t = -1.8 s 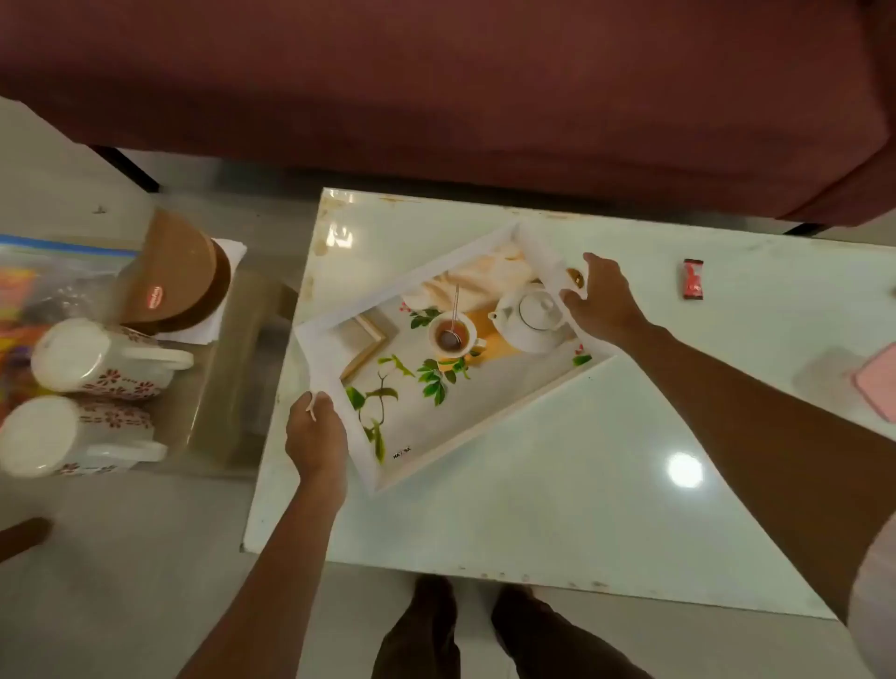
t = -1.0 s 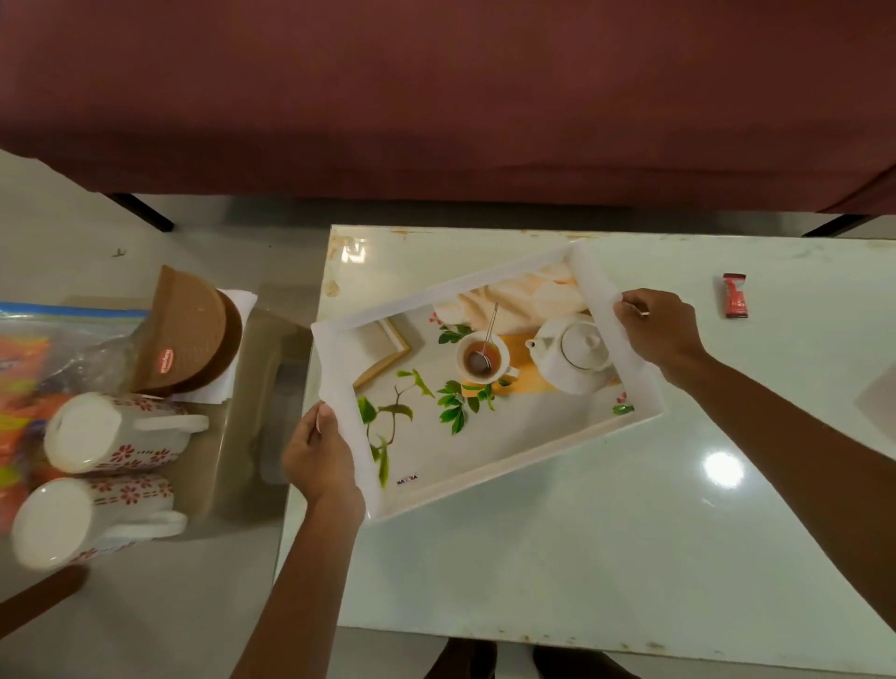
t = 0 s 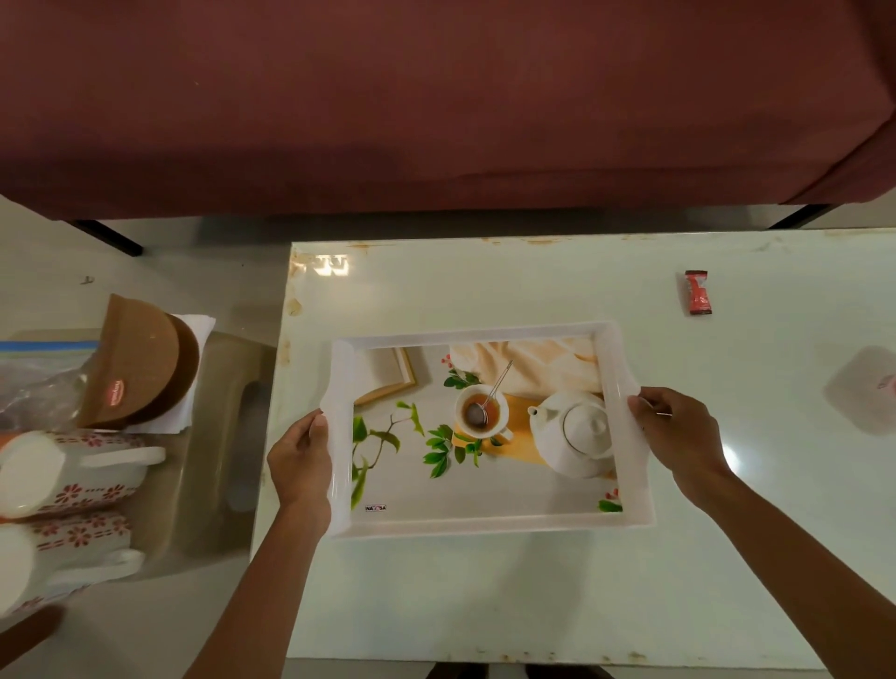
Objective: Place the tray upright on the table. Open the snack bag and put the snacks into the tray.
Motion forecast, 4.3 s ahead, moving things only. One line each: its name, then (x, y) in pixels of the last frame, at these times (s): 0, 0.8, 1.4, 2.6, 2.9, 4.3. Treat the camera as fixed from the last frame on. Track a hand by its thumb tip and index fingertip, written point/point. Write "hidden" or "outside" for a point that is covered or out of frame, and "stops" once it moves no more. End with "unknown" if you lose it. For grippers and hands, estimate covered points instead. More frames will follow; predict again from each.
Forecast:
white printed serving tray: (484, 428) (487, 405) stops
clear zip bag with blue seal: (36, 399) (36, 399) (36, 399) (49, 457) outside hidden
left hand: (319, 417)/(323, 413) (308, 424)/(306, 418) outside outside outside unknown
right hand: (637, 396)/(633, 395) (642, 399)/(655, 380) (146, 491)/(194, 379) outside outside unknown

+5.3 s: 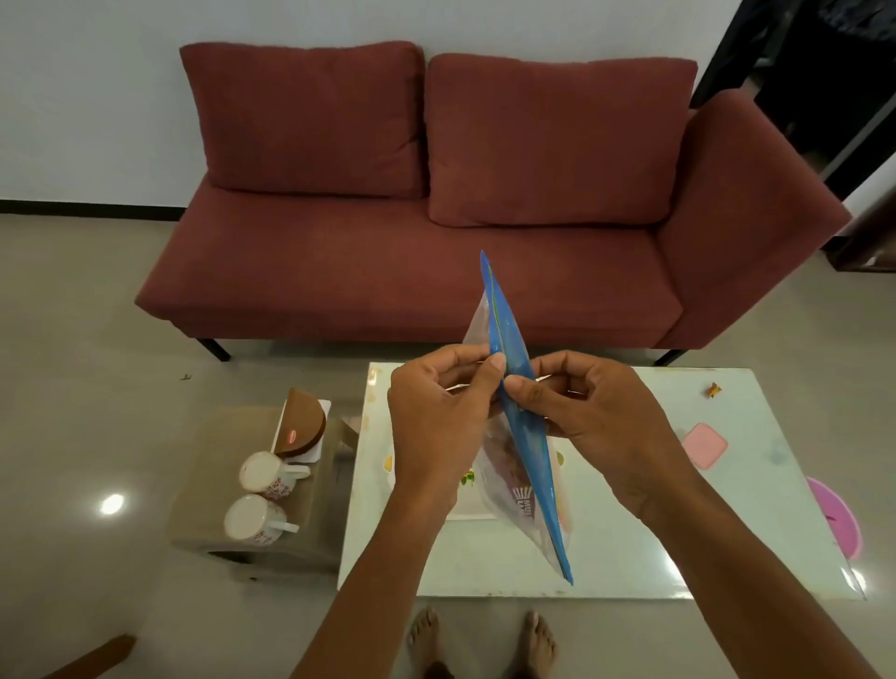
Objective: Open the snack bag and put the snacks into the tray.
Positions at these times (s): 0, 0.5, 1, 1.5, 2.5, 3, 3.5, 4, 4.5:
clear zip bag with blue seal: (515, 427) (534, 415) (489, 440) (465, 492) (447, 487) (446, 461) (450, 442) (435, 449) (453, 435)
orange Kurkure snack packet: hidden hidden hidden hidden hidden hidden hidden (442, 444) (457, 454)
left hand: (495, 355)/(490, 348) (527, 343)/(496, 320) (506, 393)/(476, 379) (458, 404)/(457, 428) (450, 405)/(460, 424) (414, 391)/(408, 425) (400, 394)/(387, 428) (438, 445)/(398, 427) (378, 453)/(385, 383)
right hand: (513, 375)/(514, 377) (522, 364)/(537, 367) (492, 408)/(504, 409) (463, 433)/(477, 434) (455, 407)/(469, 420) (488, 398)/(512, 423) (492, 415)/(529, 400) (474, 414)/(502, 390) (551, 427)/(572, 393)

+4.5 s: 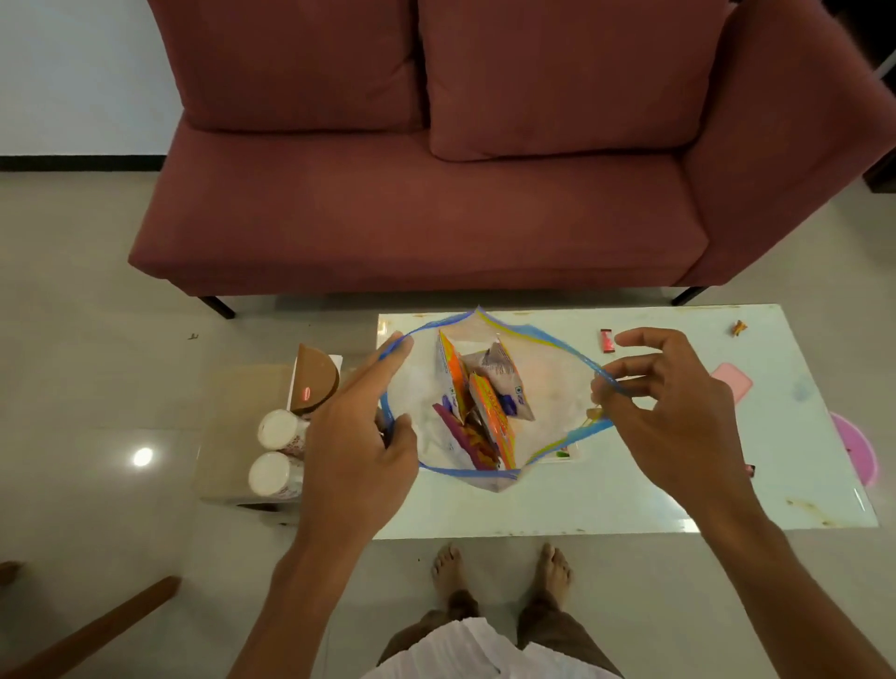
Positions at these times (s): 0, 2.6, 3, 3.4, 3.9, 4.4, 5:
clear zip bag with blue seal: (490, 399) hidden (453, 417) (474, 396) (502, 404) (481, 413) (455, 406)
orange Kurkure snack packet: (491, 417) (559, 367) (566, 383) (561, 370) stops
orange Kurkure snack packet: (452, 372) hidden (437, 409) (446, 396) (446, 407) (446, 420) (491, 316)
pink snack packet: (462, 435) hidden (476, 431) (479, 417) (479, 422) (458, 441) (427, 435)
orange Kurkure snack packet: (505, 381) hidden (475, 392) (475, 378) (492, 396) (469, 411) (426, 397)
right hand: (592, 382)/(616, 344) (571, 355)/(565, 347) (588, 369)/(575, 362) (560, 322)/(556, 315) (458, 400)/(450, 404) (453, 405)/(453, 396) (538, 300)/(518, 279)

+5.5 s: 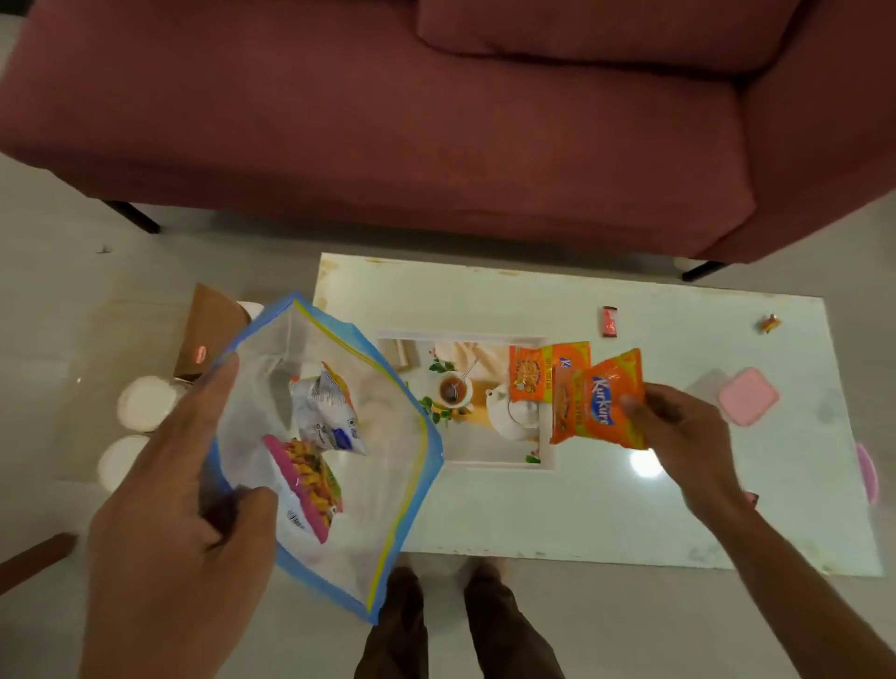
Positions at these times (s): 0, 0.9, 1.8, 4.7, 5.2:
clear zip bag with blue seal: (325, 451) (431, 427) (444, 475) hidden (407, 418)
orange Kurkure snack packet: (598, 400) (544, 427) stops
pink snack packet: (307, 483) (402, 459) (430, 512) (498, 366) (498, 366)
orange Kurkure snack packet: (328, 410) (426, 397) (386, 408) hidden (361, 415)
left hand: (249, 480)/(236, 357) (365, 462)/(364, 355) (366, 477)/(369, 379) unknown
right hand: (620, 398)/(619, 387) (594, 403)/(604, 391) (402, 477)/(400, 485) unknown

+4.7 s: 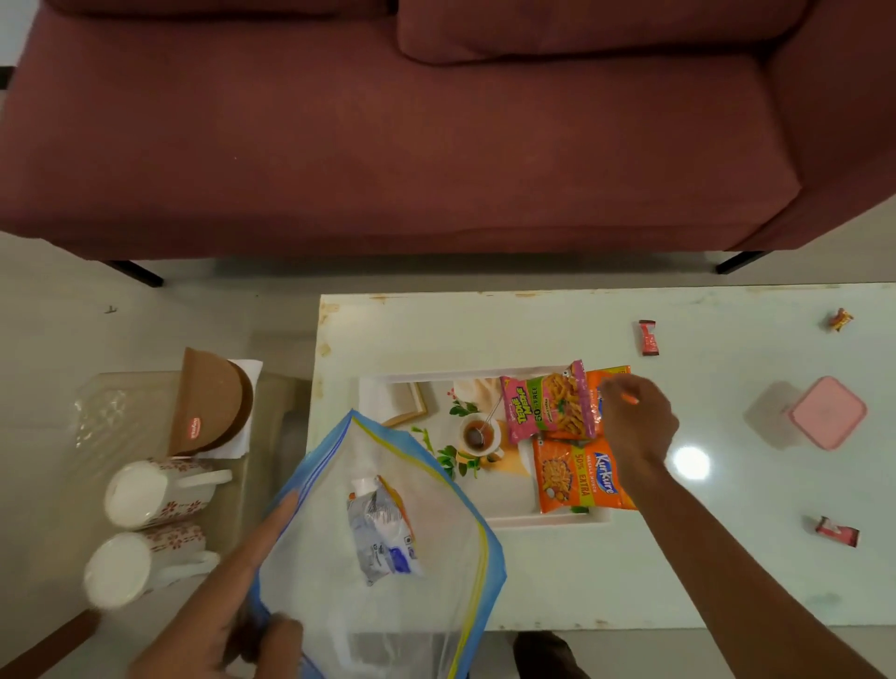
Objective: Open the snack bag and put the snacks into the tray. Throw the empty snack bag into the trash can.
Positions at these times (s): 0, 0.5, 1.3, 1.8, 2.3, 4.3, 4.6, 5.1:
clear zip bag with blue seal: hidden (421, 555) (437, 624) (364, 533) (319, 555) hidden hidden hidden
orange Kurkure snack packet: hidden (373, 539) (403, 547) (387, 446) (586, 388) (553, 483) stops

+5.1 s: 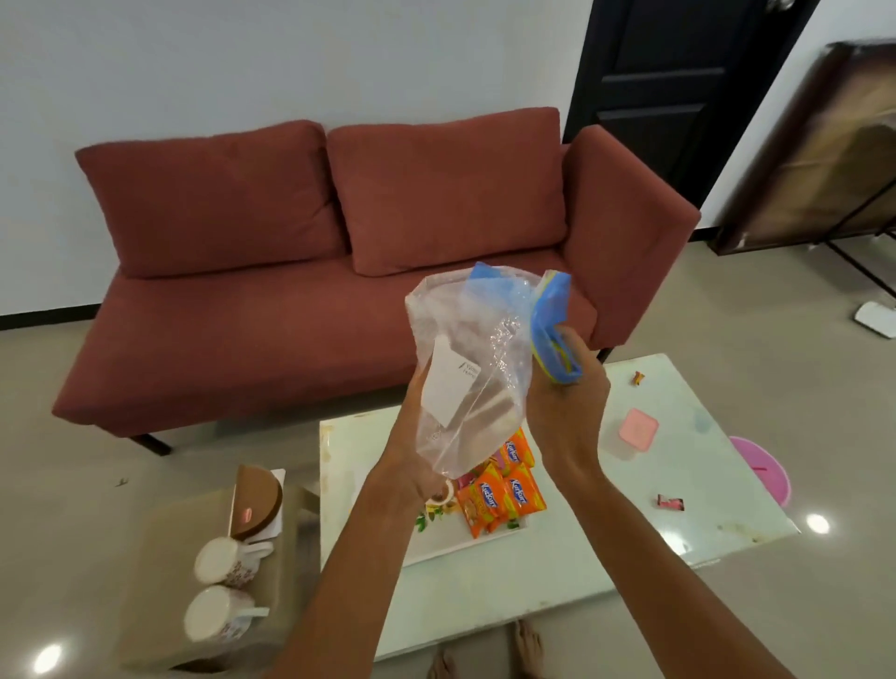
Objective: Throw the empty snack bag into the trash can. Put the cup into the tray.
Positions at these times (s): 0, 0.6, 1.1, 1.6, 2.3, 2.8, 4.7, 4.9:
clear zip bag with blue seal: (483, 357) (546, 386) (848, 426) (853, 405) (802, 439) (765, 467) hidden hidden
right hand: (525, 346)/(524, 345) (584, 413)/(578, 396) (878, 441)/(886, 411) (889, 424)/(867, 408) (805, 443)/(812, 442) (753, 471)/(767, 463) unknown

